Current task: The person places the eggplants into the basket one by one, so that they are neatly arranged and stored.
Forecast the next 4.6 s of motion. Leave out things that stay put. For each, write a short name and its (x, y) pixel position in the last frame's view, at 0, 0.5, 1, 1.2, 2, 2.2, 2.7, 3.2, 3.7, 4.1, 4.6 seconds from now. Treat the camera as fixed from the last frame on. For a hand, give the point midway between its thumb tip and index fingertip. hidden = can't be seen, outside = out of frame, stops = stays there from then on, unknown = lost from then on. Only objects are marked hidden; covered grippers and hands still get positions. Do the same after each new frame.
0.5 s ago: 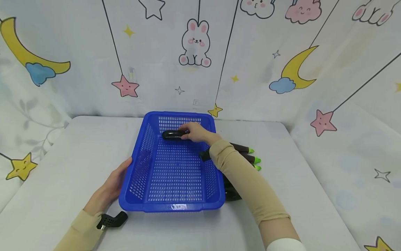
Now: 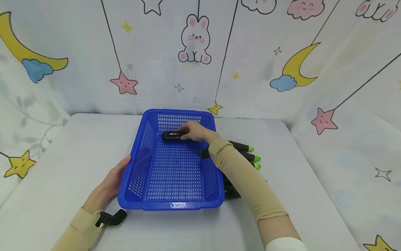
right hand: (180, 135) (181, 134) (181, 132) (181, 133) (179, 132) (179, 131) (178, 128) (181, 122) (186, 121) (189, 123) (198, 123)

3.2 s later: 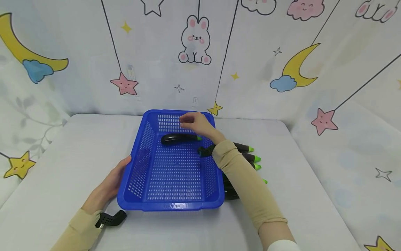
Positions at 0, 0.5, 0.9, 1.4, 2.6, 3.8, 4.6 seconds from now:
right hand: (181, 123) (186, 121) (189, 124) (198, 123) (229, 136) (238, 146) (237, 147)

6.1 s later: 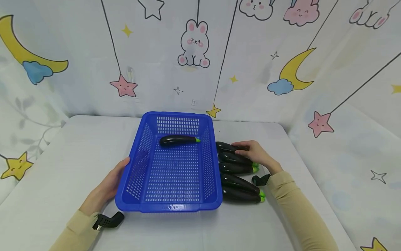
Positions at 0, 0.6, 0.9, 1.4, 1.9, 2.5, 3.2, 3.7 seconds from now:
dark eggplant with green stem: (232, 148) (232, 147) (232, 147) (232, 146) (232, 142) (233, 137) (230, 133) (224, 134)
right hand: (235, 149) (235, 148) (234, 147) (234, 146) (236, 142) (239, 137) (238, 133) (231, 133)

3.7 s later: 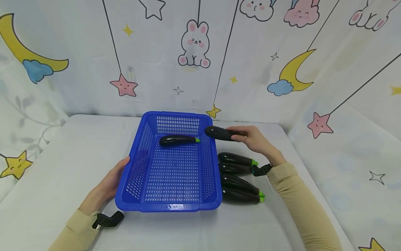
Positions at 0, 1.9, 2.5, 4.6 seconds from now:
dark eggplant with green stem: (224, 135) (206, 135) (199, 134) (168, 139)
right hand: (230, 133) (214, 134) (206, 133) (173, 136)

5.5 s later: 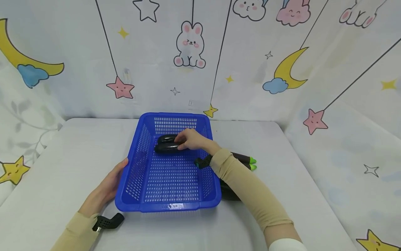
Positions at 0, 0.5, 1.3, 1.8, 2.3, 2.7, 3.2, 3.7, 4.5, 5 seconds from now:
right hand: (177, 146) (178, 146) (178, 143) (176, 139) (175, 133) (193, 133) (216, 140) (235, 146) (240, 153) (242, 156)

